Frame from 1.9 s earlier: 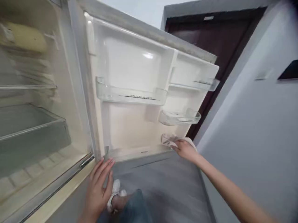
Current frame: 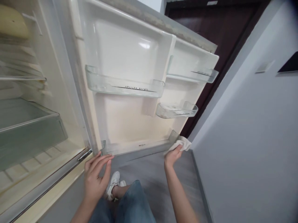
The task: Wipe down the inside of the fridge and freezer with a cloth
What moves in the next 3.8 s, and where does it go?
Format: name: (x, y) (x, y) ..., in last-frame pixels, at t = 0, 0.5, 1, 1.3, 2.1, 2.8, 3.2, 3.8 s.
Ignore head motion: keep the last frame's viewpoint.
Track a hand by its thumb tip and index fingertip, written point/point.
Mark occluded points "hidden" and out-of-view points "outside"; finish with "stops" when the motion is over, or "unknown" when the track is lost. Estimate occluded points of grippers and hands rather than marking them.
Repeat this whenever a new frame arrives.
white cleaning cloth: (181, 144) (150, 153) (117, 173) (113, 180) (178, 145) (127, 162) hidden hidden
left hand: (110, 163)/(113, 158) (110, 163)/(115, 158) (107, 160)/(113, 157) (109, 159)/(112, 159) (110, 157)/(113, 158) (111, 159)/(111, 162) (118, 158)/(118, 156) (119, 161)/(125, 154)
right hand: (182, 146)/(181, 143) (138, 161)/(146, 152) (98, 185)/(100, 172) (107, 185)/(104, 178) (171, 150)/(178, 143) (114, 174)/(112, 163) unknown

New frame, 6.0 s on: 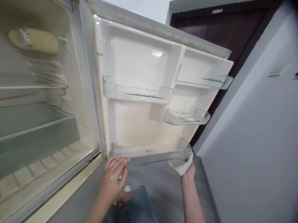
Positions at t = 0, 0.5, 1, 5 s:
white cleaning cloth: (182, 165) (172, 165) (152, 172) hidden
right hand: (188, 156)/(184, 150) (180, 155)/(176, 150) (158, 161)/(153, 157) unknown

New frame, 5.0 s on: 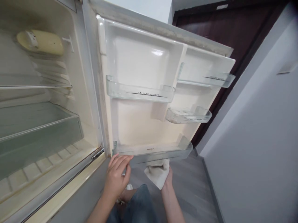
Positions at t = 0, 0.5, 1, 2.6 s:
white cleaning cloth: hidden (135, 182) hidden (187, 166)
left hand: (127, 163)/(134, 158) (127, 163)/(134, 158) (127, 163)/(133, 158) (123, 176)/(129, 164)

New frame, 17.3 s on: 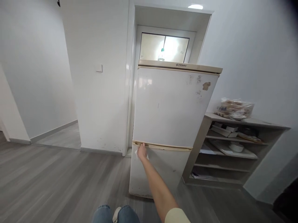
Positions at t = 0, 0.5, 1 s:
white cleaning cloth: (137, 153) (140, 154) (145, 184)
small white freezer door with cream trim: (158, 173) (158, 173) (160, 186)
right hand: (140, 147)/(139, 147) (140, 146)/(139, 146) (147, 172)/(145, 171)

